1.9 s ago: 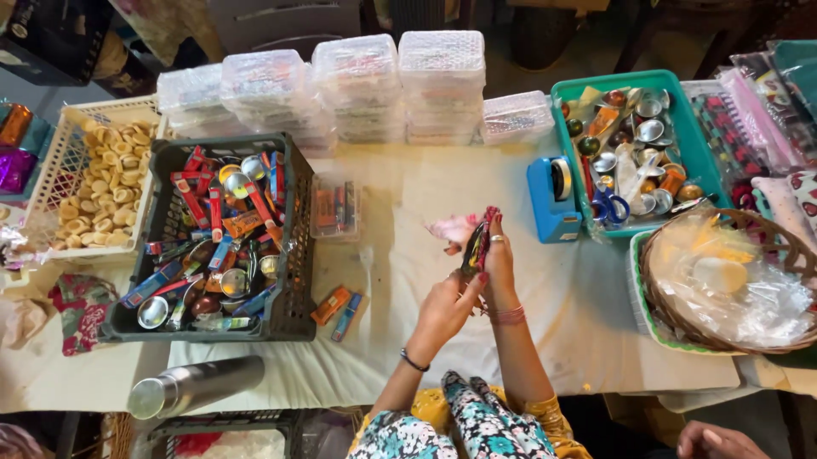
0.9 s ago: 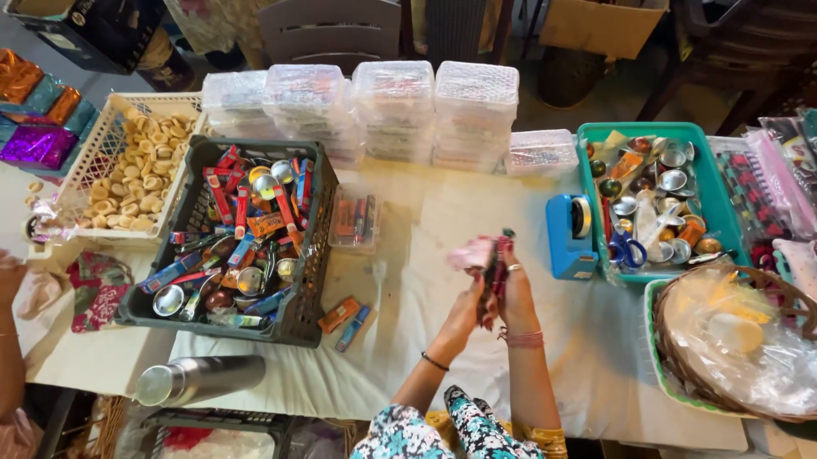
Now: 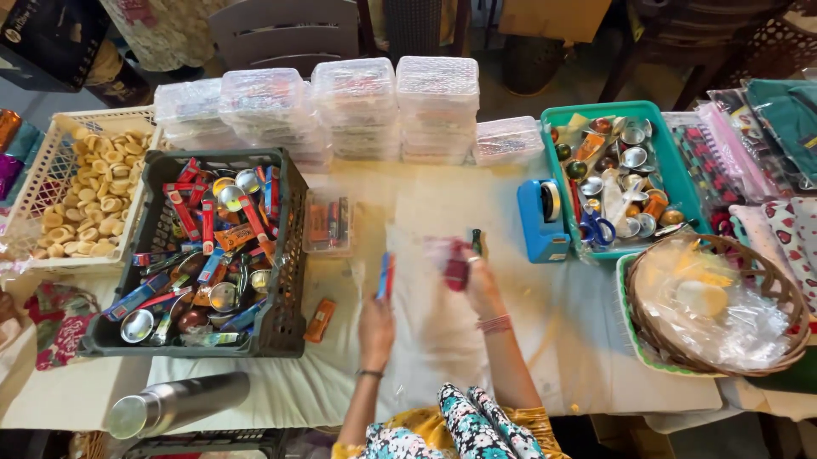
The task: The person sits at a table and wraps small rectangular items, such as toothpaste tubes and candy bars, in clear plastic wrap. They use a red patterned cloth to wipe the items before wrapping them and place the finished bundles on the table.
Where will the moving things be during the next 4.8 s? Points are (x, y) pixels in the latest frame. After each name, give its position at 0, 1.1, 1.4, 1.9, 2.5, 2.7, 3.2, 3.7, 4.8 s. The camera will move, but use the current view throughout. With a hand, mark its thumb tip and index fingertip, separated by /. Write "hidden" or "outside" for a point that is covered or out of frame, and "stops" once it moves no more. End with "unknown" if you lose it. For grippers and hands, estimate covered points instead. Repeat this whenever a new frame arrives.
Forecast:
red and blue toothpaste box: (384, 277) (454, 248) (470, 285) (437, 257) (436, 258) (457, 265) (479, 280) (456, 241) (505, 299)
small orange packet: (319, 320) (319, 320) (319, 320) (319, 320) (319, 320) (319, 320) (319, 320) (319, 320) (320, 303)
red patterned cloth: (453, 263) (430, 260) (466, 250) (475, 253) (439, 263) (450, 257) (471, 255) (439, 265) (489, 245)
left hand: (382, 298)/(379, 297) (436, 266)/(445, 292) (443, 282)/(457, 302) (423, 273)/(441, 285) (429, 274)/(441, 284) (444, 284)/(453, 294) (464, 297)/(456, 305) (433, 267)/(440, 291) (336, 308)/(309, 311)
right hand: (466, 247)/(451, 241) (453, 247)/(440, 252) (484, 235)/(466, 233) (486, 239)/(492, 227) (449, 252)/(443, 241) (444, 253)/(446, 236) (476, 237)/(478, 226) (447, 245)/(445, 234) (507, 252)/(501, 242)

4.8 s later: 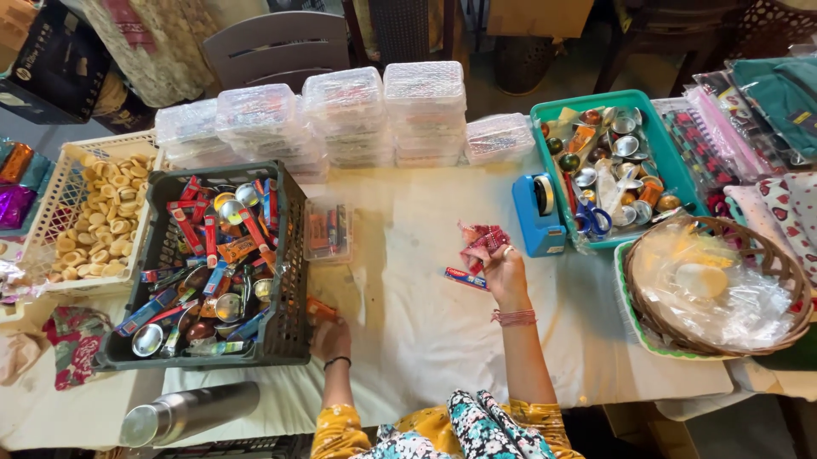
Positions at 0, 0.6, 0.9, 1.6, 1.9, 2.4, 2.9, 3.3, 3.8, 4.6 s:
small orange packet: (322, 311) (343, 309) (398, 268) hidden hidden hidden (411, 262) (429, 267) (427, 250) (393, 271)
red patterned cloth: (483, 245) (478, 243) (460, 250) (427, 252) (435, 244) (432, 250) (427, 261) (456, 252) (429, 257) (401, 262)
left hand: (339, 316)/(314, 320) (357, 305)/(357, 309) (403, 277)/(398, 278) (413, 269)/(429, 252) (427, 264)/(436, 242) (462, 282)/(441, 245) (411, 251)/(409, 247) (416, 263)/(419, 255) (413, 259)/(412, 258) (397, 264)/(406, 248)
right hand: (500, 250)/(494, 241) (504, 238)/(491, 233) (481, 243)/(472, 235) (428, 258)/(442, 226) (443, 250)/(440, 229) (452, 249)/(432, 245) (433, 260)/(425, 267) (452, 247)/(444, 244) (432, 256)/(421, 255) (410, 270)/(402, 248)

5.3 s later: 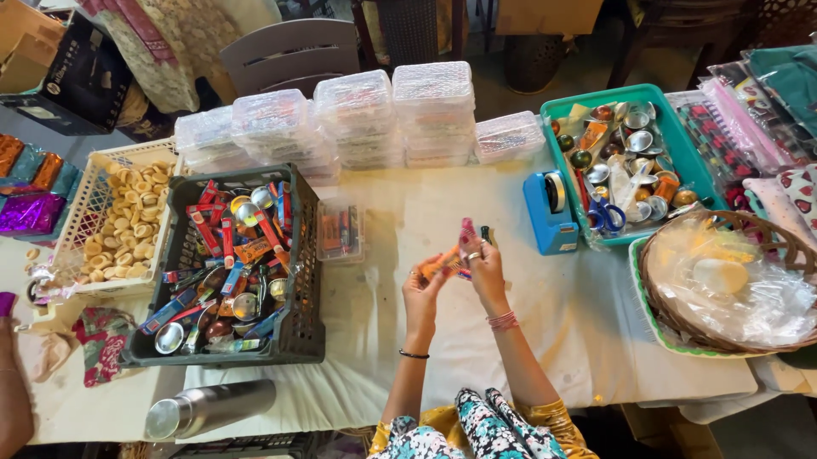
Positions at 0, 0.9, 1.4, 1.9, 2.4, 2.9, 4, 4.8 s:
small orange packet: (438, 265) (454, 275) (466, 295) (473, 312) stops
red patterned cloth: (468, 241) (483, 235) (538, 247) (560, 278) stops
small clear plastic bag: hidden hidden hidden hidden hidden (726, 258) (458, 277) (430, 280)
left hand: (442, 267)/(439, 253) (442, 271)/(455, 260) (447, 281)/(452, 276) (434, 340)/(436, 333) (441, 338)/(444, 333) (445, 340)/(448, 335) (450, 266)/(446, 249) (415, 280)/(415, 273)
right hand: (471, 240)/(464, 248) (483, 243)/(484, 235) (567, 234)/(546, 231) (511, 253)/(535, 234) (508, 259)/(511, 249) (687, 249)/(719, 234) (480, 273)/(465, 252) (471, 277)/(487, 255)

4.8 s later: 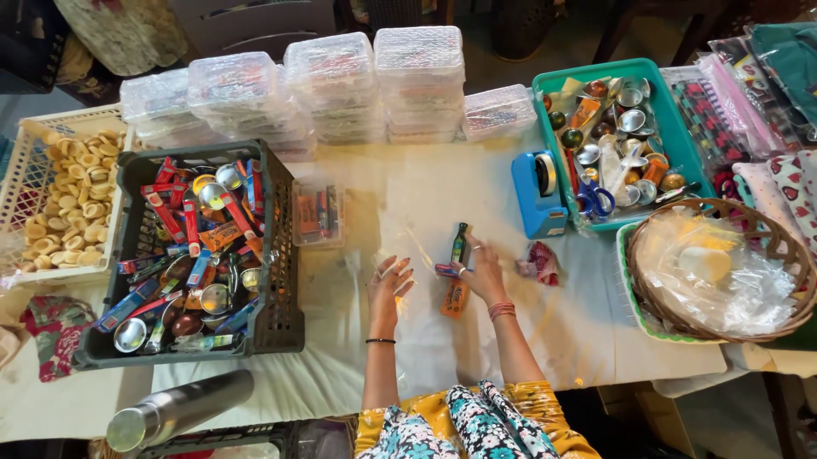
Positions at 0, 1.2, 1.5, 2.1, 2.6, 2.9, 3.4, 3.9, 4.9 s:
small dark green bottle: (458, 245) (459, 238) (448, 245) (425, 292) (408, 292) (410, 293) (411, 290) (412, 299) (406, 298)
red and blue toothpaste box: (453, 272) (453, 272) (453, 272) (458, 271) (460, 271) (475, 224) (456, 248) (461, 262) (422, 298)
small clear plastic bag: (411, 265) (424, 290) (426, 289) (434, 292) (421, 282) (421, 289) stops
left hand: (395, 266)/(395, 258) (428, 275)/(432, 270) (435, 279)/(439, 272) (435, 274)/(440, 273) (412, 263)/(418, 256) (424, 271)/(427, 262) (429, 278)/(431, 265) (432, 284)/(437, 273) (409, 265)/(418, 257)
right hand: (453, 263)/(469, 240) (465, 249)/(468, 209) (458, 245)/(462, 213) (435, 254)/(433, 250) (458, 275)/(470, 263) (479, 233)/(476, 215) (466, 254)/(465, 239) (482, 264)/(470, 242) (445, 236)/(434, 239)

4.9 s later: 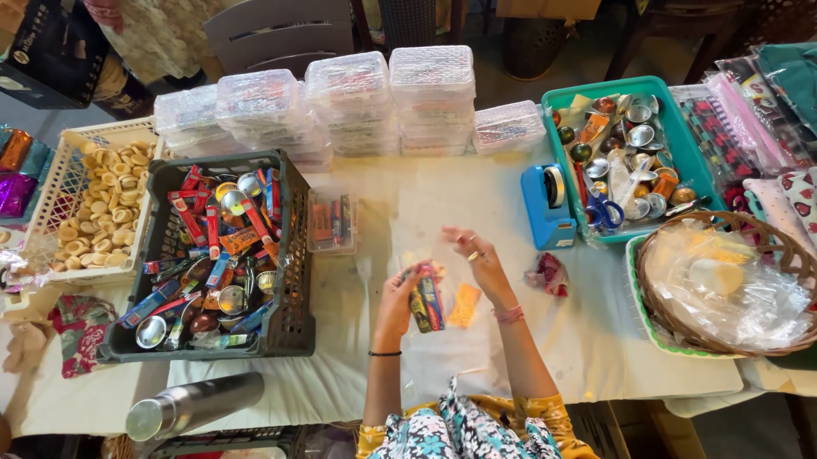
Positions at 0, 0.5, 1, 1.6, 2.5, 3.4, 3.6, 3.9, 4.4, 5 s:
small dark green bottle: (416, 303) (414, 305) (418, 309) (415, 304) (424, 279) stops
red and blue toothpaste box: (431, 303) (428, 304) (432, 309) (430, 302) (436, 276) (439, 285) (438, 283) stops
small orange packet: (463, 306) (476, 290) (463, 251) (450, 292) (457, 278) (456, 290) (455, 289) (455, 288) (451, 288) (449, 284)
small clear plastic bag: (434, 296) (434, 295) (436, 302) (437, 297) (443, 271) (445, 280) stops
left hand: (419, 271)/(428, 263) (422, 274)/(429, 265) (436, 286)/(442, 274) (421, 283)/(431, 272) (424, 292)/(426, 282) (422, 305)/(417, 295) (420, 304)/(414, 294) (419, 304)/(414, 294) (414, 304)/(410, 294) (469, 332)/(462, 296)
right hand: (454, 242)/(443, 245) (477, 283)/(474, 280) (476, 244)/(478, 239) (449, 278)/(449, 267) (477, 273)/(463, 266) (468, 285)/(465, 280) (467, 284)/(465, 279) (465, 280)/(465, 279) (464, 281)/(464, 279) (476, 278)/(470, 276)

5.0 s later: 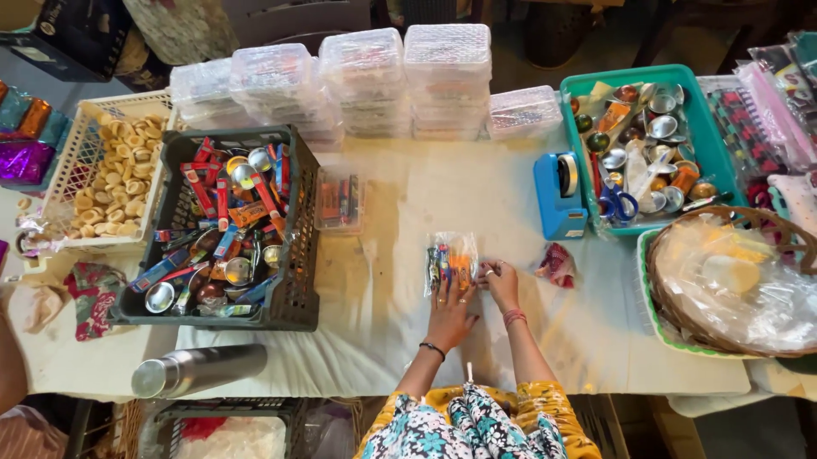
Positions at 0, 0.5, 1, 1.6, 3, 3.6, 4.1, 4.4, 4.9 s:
small dark green bottle: (433, 266) (432, 266) (428, 259) (425, 258) (396, 208) (378, 171) stops
red and blue toothpaste box: (443, 265) (443, 264) (441, 258) (437, 254) (405, 205) (388, 167) stops
small orange packet: (460, 270) (461, 271) (457, 267) (454, 262) (421, 211) (402, 174) stops
small clear plastic bag: (452, 264) (452, 264) (448, 259) (444, 255) (412, 206) (390, 169) stops
left hand: (477, 319)/(472, 283) (480, 322)/(469, 278) (481, 311)/(467, 275) (476, 305)/(463, 271) (444, 238)/(427, 210) (426, 208)/(408, 175) (445, 271)/(426, 244) (447, 304)/(436, 297) (276, 230)/(240, 212)

